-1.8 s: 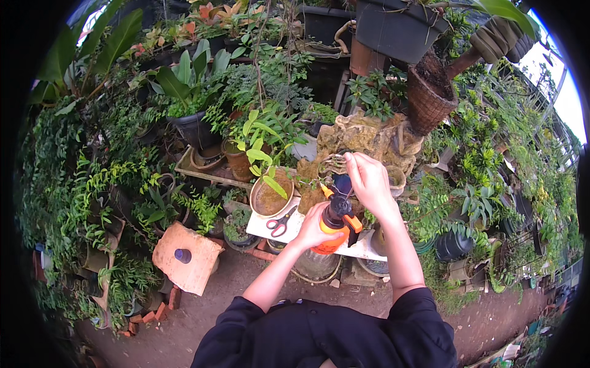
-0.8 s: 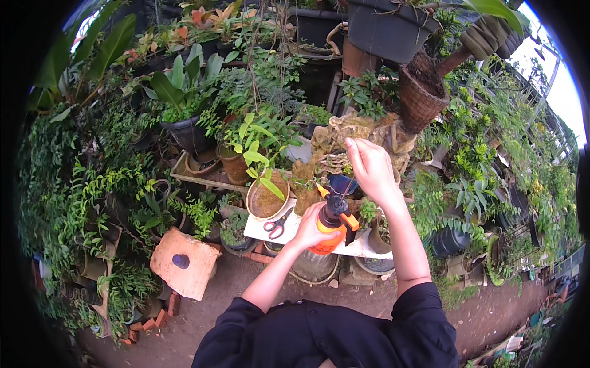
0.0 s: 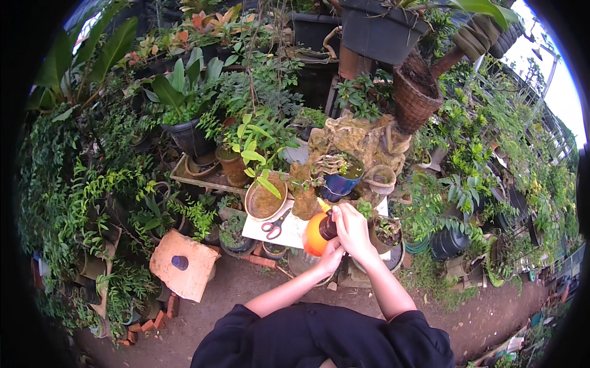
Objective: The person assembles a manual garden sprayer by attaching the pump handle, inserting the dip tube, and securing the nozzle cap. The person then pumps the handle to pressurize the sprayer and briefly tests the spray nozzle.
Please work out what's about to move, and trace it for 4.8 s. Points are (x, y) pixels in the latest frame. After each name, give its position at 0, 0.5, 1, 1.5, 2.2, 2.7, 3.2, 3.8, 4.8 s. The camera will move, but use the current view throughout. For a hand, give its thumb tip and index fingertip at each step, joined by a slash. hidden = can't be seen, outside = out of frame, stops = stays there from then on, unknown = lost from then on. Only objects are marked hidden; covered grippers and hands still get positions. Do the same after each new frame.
orange pump sprayer with black top: (321, 232) (330, 236) (326, 235) (326, 233) (326, 233) (321, 236) (313, 250) (326, 278) (453, 320)
left hand: (348, 241)/(353, 239) (350, 248)/(350, 257) (347, 245)/(348, 252) (347, 246)/(347, 255) (346, 243)/(346, 251) (332, 258)/(336, 259) (328, 274)/(332, 270) (338, 317)/(338, 314) (443, 347)/(439, 345)
right hand: (335, 209)/(338, 216) (363, 205)/(368, 221) (347, 215)/(348, 224) (352, 212)/(353, 221) (372, 217)/(368, 203) (334, 256)/(327, 251) (331, 269)/(324, 264) (353, 246)/(345, 246) (477, 298)/(472, 294)

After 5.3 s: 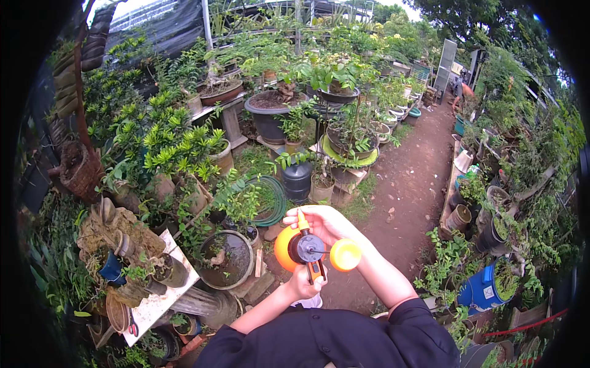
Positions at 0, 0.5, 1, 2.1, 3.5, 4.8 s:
orange pump sprayer with black top: (301, 248) (308, 183) (313, 164) (317, 150) stops
left hand: (323, 278)/(321, 281) (331, 208)/(328, 211) (335, 184)/(332, 191) (340, 158)/(338, 164) (337, 161)/(335, 166) (335, 161)/(334, 166)
right hand: (302, 209)/(290, 213) (307, 151)/(304, 155) (316, 139)/(309, 142) (304, 128)/(306, 131) (306, 126)/(302, 130) (304, 128)/(297, 133)

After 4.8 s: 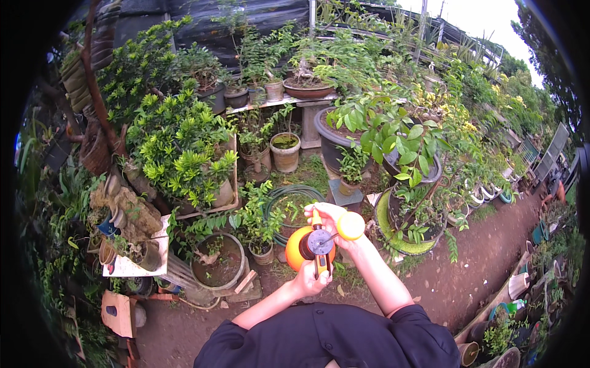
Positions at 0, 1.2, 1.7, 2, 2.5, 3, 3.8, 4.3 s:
right hand: (317, 206)/(308, 206) (328, 201)/(322, 197) (330, 195)/(325, 190) (328, 199)/(323, 194) (328, 204)/(322, 199) (328, 204)/(323, 201) (324, 205)/(321, 207) (325, 209)/(321, 209)

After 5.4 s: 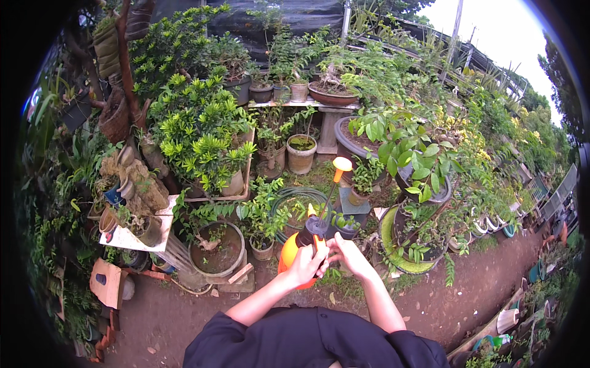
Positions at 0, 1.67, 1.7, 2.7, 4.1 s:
orange pump sprayer with black top: (303, 250) (382, 224) (386, 223) (438, 256) (419, 315)
left hand: (327, 249)/(327, 260) (339, 230)/(345, 221) (343, 228)/(348, 218) (398, 260)/(396, 248) (369, 309)/(383, 304)
right hand: (336, 232)/(321, 248) (416, 239)/(398, 240) (422, 241)/(405, 239) (473, 269)/(461, 265) (454, 330)/(437, 333)

